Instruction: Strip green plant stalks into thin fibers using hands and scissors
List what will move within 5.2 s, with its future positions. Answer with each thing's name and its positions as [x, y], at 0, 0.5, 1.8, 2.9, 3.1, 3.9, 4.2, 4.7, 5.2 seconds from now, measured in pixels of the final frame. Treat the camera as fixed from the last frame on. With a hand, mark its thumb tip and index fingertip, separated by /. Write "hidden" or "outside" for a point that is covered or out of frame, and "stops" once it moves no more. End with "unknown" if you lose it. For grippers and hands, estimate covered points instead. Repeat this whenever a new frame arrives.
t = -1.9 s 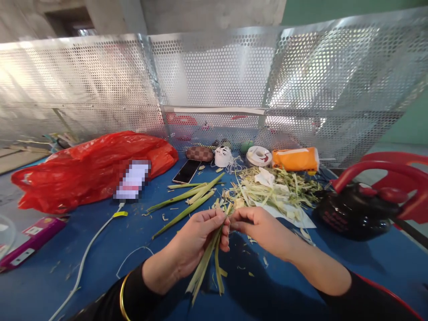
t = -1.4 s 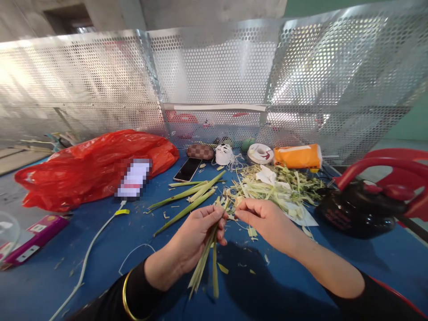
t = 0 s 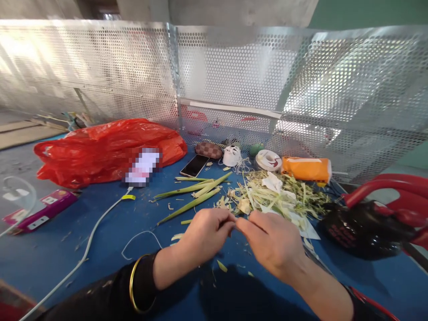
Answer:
bunch of green plant stalks: [204, 230] [211, 234] [220, 238] [218, 233] [220, 238] [211, 234] [204, 228] [213, 234] [204, 227]
thin white string: hidden [234, 214] [246, 220] [244, 219] [243, 224] hidden hidden hidden hidden
left hand: [232, 224]/[235, 234] [232, 210]/[234, 218] [244, 235]/[245, 240] [233, 233]/[239, 235] [238, 241]/[242, 246] [228, 211]/[232, 211] [229, 222]/[236, 225] [229, 213]/[232, 216] [229, 227]/[238, 233]
right hand: [244, 223]/[240, 231] [238, 216]/[240, 228] [246, 208]/[248, 221] [248, 210]/[250, 222] [245, 212]/[247, 223] [236, 223]/[234, 234] [243, 220]/[240, 227] [234, 219]/[236, 231] [244, 218]/[241, 227]

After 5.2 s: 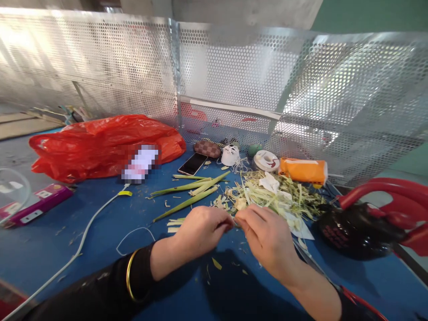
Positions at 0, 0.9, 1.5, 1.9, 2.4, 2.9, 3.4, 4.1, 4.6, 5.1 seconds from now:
bunch of green plant stalks: [201, 225] [209, 232] [206, 232] [201, 253] [223, 285] [229, 297] [247, 303] [233, 301] [229, 301] [228, 306]
thin white string: hidden [238, 219] [234, 222] [231, 225] [258, 263] [269, 263] hidden hidden hidden hidden
left hand: [225, 225]/[233, 231] [232, 230]/[236, 236] [227, 208]/[228, 208] [238, 218]/[231, 226] [256, 250]/[255, 259] [248, 249]/[252, 255] [254, 247]/[261, 253] [244, 278]/[246, 276] stops
right hand: [240, 217]/[237, 226] [241, 213]/[240, 223] [233, 224]/[229, 232] [240, 226]/[236, 238] [271, 261]/[268, 279] [278, 261]/[274, 269] [258, 263]/[256, 270] [254, 259]/[255, 272] [246, 269]/[244, 271] [247, 269]/[244, 263]

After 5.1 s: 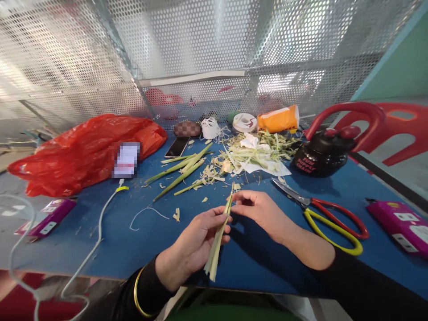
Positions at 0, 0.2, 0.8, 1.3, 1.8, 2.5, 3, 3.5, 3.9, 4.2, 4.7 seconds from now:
bunch of green plant stalks: [220, 235] [221, 236] [222, 235] [222, 239] [221, 235] [222, 235] [221, 231] [219, 232] [214, 223] [212, 222] [218, 227]
thin white string: hidden hidden [235, 202] [233, 203] [235, 198] [233, 196] [239, 194] [232, 196] [235, 191] [229, 196] [230, 193]
left hand: [228, 216]/[231, 211] [230, 217]/[233, 212] [229, 221]/[223, 212] [223, 211]/[230, 202] [231, 199]/[233, 203] [233, 199]/[231, 203] [232, 195]/[228, 200] [232, 199]/[231, 204] [227, 189]/[225, 196] [224, 188]/[222, 194] [224, 194]/[224, 201]
right hand: [230, 208]/[229, 206] [230, 209]/[229, 213] [238, 202]/[239, 206] [235, 205]/[238, 210] [238, 198]/[239, 196] [237, 196]/[235, 192] [246, 188]/[247, 196] [235, 194]/[233, 199] [244, 190]/[244, 197] [238, 199]/[238, 207] [238, 195]/[241, 202]

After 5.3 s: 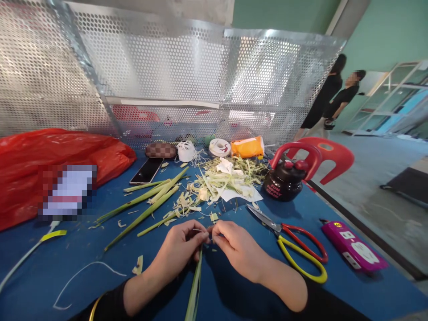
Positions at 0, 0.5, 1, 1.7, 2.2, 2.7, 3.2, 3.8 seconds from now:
bunch of green plant stalks: [197, 278] [198, 288] [199, 296] [202, 305] [203, 303] [202, 303] [203, 302] [201, 298]
left hand: [209, 232]/[206, 238] [208, 230]/[205, 234] [207, 231]/[206, 235] [210, 241]/[209, 243] [210, 240]/[211, 241] [212, 235]/[209, 240] [211, 235]/[207, 238] [210, 238]/[205, 237]
right hand: [216, 238]/[219, 246] [217, 232]/[221, 240] [218, 234]/[223, 243] [211, 229]/[213, 239] [211, 231]/[213, 241] [212, 241]/[214, 245] [215, 234]/[217, 242] [215, 238]/[214, 240]

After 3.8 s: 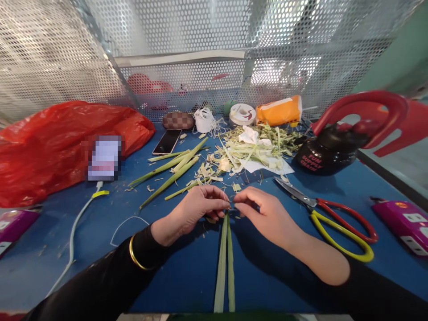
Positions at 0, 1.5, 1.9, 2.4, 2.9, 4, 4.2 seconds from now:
bunch of green plant stalks: [225, 254] [219, 245] [220, 241] [221, 240] [222, 238] [224, 234] [225, 239]
thin white string: [232, 206] [237, 200] [239, 199] [237, 201] [236, 198] [232, 191] [237, 190]
left hand: [232, 205]/[227, 203] [230, 200]/[235, 198] [231, 201]/[238, 201] [233, 201]/[235, 200] [232, 195]/[232, 200] [225, 192]/[224, 199] [232, 190]/[228, 199]
right hand: [237, 205]/[236, 208] [237, 202]/[237, 204] [239, 199]/[238, 202] [240, 198]/[241, 203] [238, 198]/[242, 203] [244, 189]/[248, 198] [244, 190]/[247, 199]

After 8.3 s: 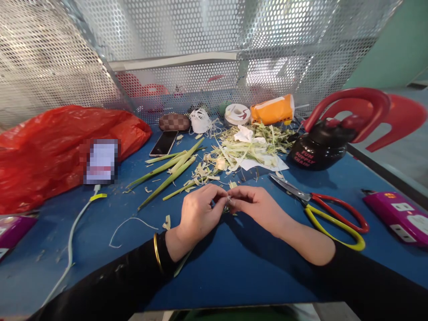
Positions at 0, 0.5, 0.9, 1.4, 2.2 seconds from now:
bunch of green plant stalks: [201, 239] [203, 238] [202, 236] [205, 233] [208, 230]
right hand: [228, 201]/[225, 201] [234, 196]/[235, 201] [237, 193]/[239, 199] [238, 189]/[240, 197] [239, 189]/[243, 196]

